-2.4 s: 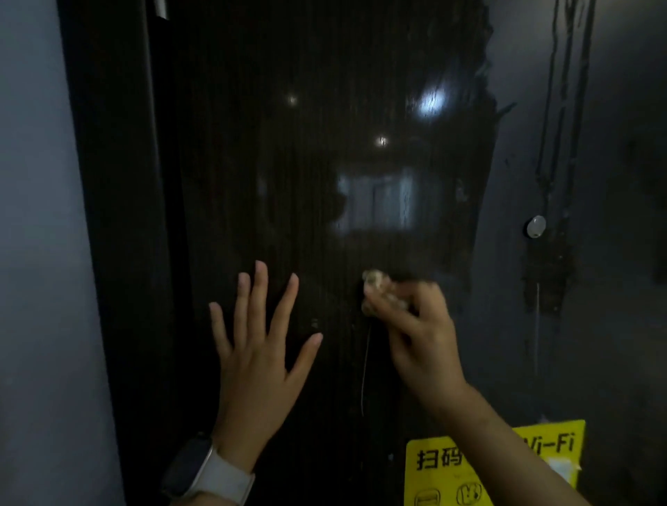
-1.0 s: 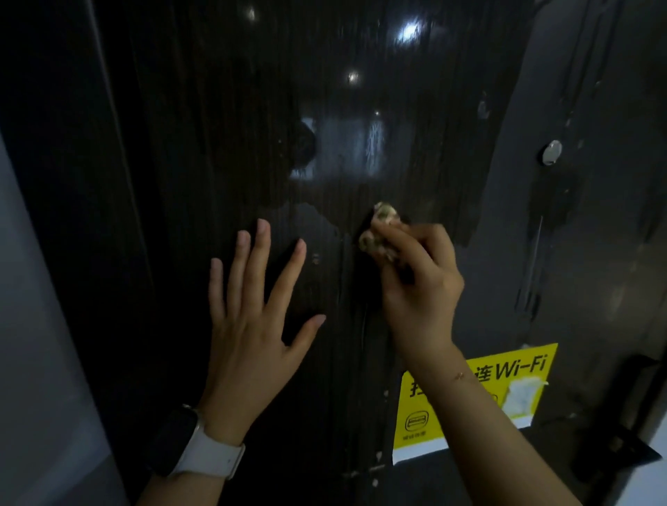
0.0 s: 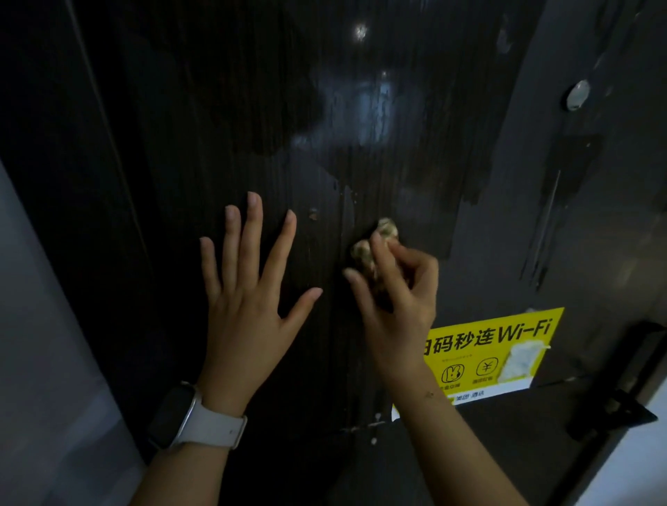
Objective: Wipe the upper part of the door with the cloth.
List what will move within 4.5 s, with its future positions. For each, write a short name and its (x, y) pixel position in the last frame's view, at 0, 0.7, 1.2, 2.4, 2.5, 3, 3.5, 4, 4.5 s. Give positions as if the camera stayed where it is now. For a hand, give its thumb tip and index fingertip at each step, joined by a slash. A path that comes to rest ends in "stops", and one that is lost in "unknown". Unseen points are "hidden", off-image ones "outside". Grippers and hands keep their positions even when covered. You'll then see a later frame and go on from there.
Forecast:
beige and brown checkered cloth: (372, 248) (364, 300) (366, 278) (330, 304) (338, 266) (342, 213) (302, 191) (223, 127) outside
left hand: (316, 283)/(283, 209) (316, 283)/(283, 209) (315, 284)/(284, 208) (186, 265)/(87, 204) (171, 264)/(86, 204) (165, 272)/(91, 205) (161, 272)/(93, 206) (161, 280)/(87, 207) (160, 285)/(86, 206)
right hand: (359, 269)/(379, 237) (365, 314)/(371, 289) (368, 286)/(368, 267) (322, 315)/(288, 288) (353, 279)/(335, 252) (351, 229)/(342, 200) (316, 204)/(299, 171) (241, 139)/(214, 98) (160, 7)/outside

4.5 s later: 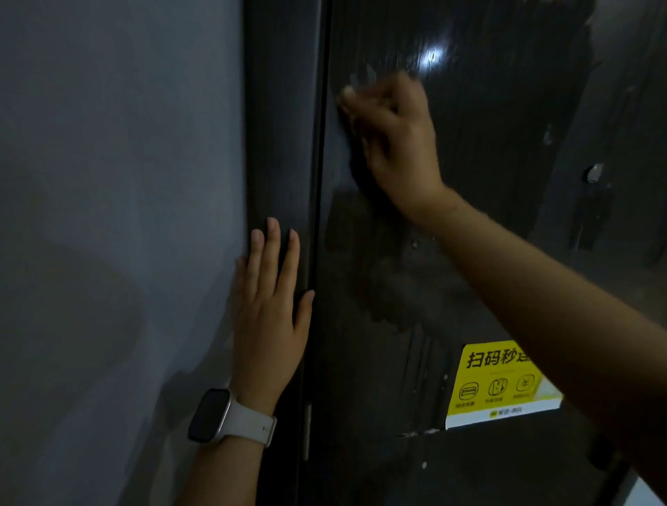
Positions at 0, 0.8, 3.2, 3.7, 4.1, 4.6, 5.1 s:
beige and brown checkered cloth: (351, 106) (341, 215) (448, 372) (444, 447) (373, 457) (428, 432) (407, 436)
left hand: (311, 289)/(287, 229) (307, 313)/(285, 256) (377, 374)/(370, 324) (343, 390)/(341, 351) (327, 409)/(318, 354) (317, 404)/(299, 354) (314, 404)/(288, 352)
right hand: (359, 115)/(349, 92) (357, 233)/(343, 206) (456, 371)/(452, 355) (450, 442)/(462, 419) (378, 456)/(383, 434) (435, 425)/(447, 415) (415, 429)/(429, 408)

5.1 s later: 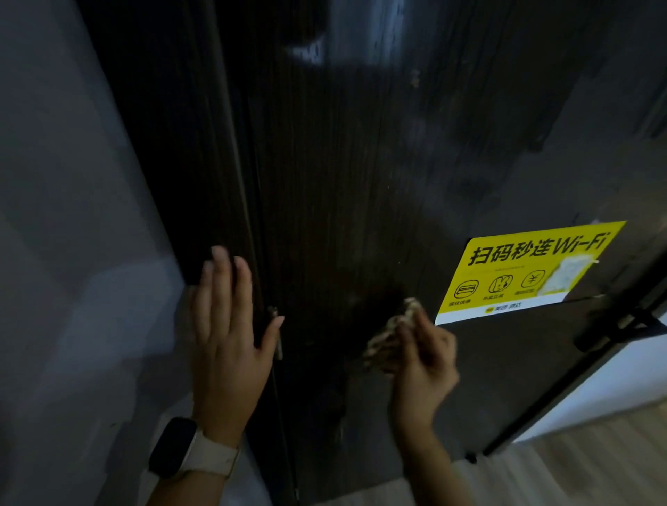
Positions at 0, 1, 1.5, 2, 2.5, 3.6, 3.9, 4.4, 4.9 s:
beige and brown checkered cloth: (390, 337) (292, 361) (454, 335) (604, 241) (510, 236) (636, 183) (613, 200) (659, 134) outside
left hand: (279, 309)/(232, 251) (275, 310)/(226, 253) (371, 318)/(345, 255) (508, 225)/(466, 149) (489, 213)/(472, 147) (495, 212)/(472, 144) (498, 214)/(472, 146) (560, 142)/(556, 53) (565, 143)/(563, 50)
right hand: (400, 329)/(417, 309) (297, 368)/(288, 352) (463, 330)/(473, 302) (622, 229)/(644, 207) (520, 239)/(516, 220) (658, 167)/outside (631, 186)/(617, 169) outside outside

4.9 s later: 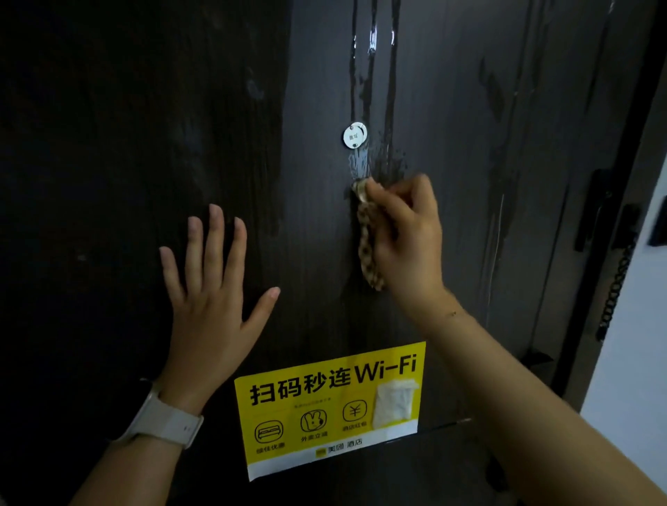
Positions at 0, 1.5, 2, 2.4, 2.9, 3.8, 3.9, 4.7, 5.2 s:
beige and brown checkered cloth: (367, 234) (314, 288) (338, 221) (306, 298) (239, 321) (162, 295) (181, 356) (242, 324) (325, 212)
left hand: (276, 287)/(236, 220) (202, 284)/(177, 217) (199, 282)/(174, 211) (192, 275)/(172, 210) (174, 275)/(162, 210) (112, 254)/(106, 190) (112, 250)/(105, 189) (123, 257)/(110, 188) (226, 175)/(231, 108)
right hand: (379, 207)/(371, 183) (315, 257)/(309, 242) (351, 187)/(354, 175) (312, 267)/(306, 263) (256, 319)/(241, 313) (174, 301)/(153, 279) (165, 368)/(142, 346) (231, 301)/(249, 288) (323, 184)/(327, 170)

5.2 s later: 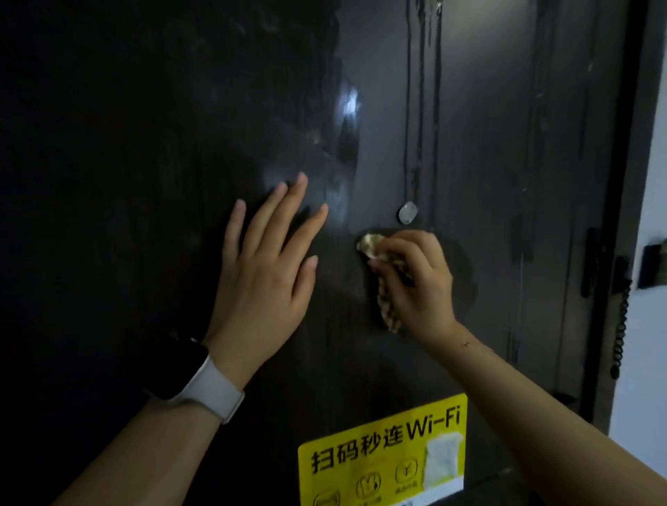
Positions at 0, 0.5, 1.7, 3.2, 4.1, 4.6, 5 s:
beige and brown checkered cloth: (384, 280) (429, 232) (393, 213) (381, 233) (422, 188) (450, 161) (442, 161)
left hand: (311, 255)/(319, 201) (353, 230)/(326, 155) (353, 230)/(326, 157) (334, 215)/(315, 140) (343, 206)/(333, 144) (362, 52)/outside (359, 59)/(340, 0)
right hand: (381, 255)/(384, 243) (427, 206)/(421, 190) (408, 225)/(393, 216) (379, 196)/(364, 173) (416, 152)/(404, 135) (449, 112)/(431, 94) (443, 113)/(420, 96)

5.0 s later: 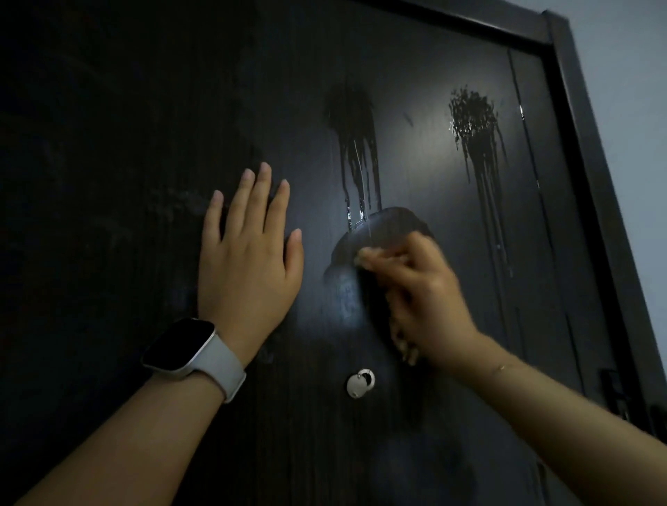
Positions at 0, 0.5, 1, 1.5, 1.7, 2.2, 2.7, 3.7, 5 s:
beige and brown checkered cloth: (397, 318) (410, 276) (400, 251) (399, 263) (395, 240) (385, 197) (385, 202) (357, 239) (266, 157)
left hand: (294, 227)/(275, 179) (292, 229)/(273, 180) (294, 231)/(273, 181) (294, 229)/(273, 180) (294, 231)/(273, 181) (294, 231)/(274, 182) (294, 231)/(276, 182) (203, 173)/(190, 123) (211, 173)/(193, 129)
right hand: (390, 269)/(367, 251) (403, 222)/(389, 204) (391, 199)/(377, 182) (383, 206)/(371, 191) (373, 175)/(365, 171) (363, 128)/(363, 140) (388, 152)/(384, 148) (341, 172)/(337, 171) (262, 96)/(252, 74)

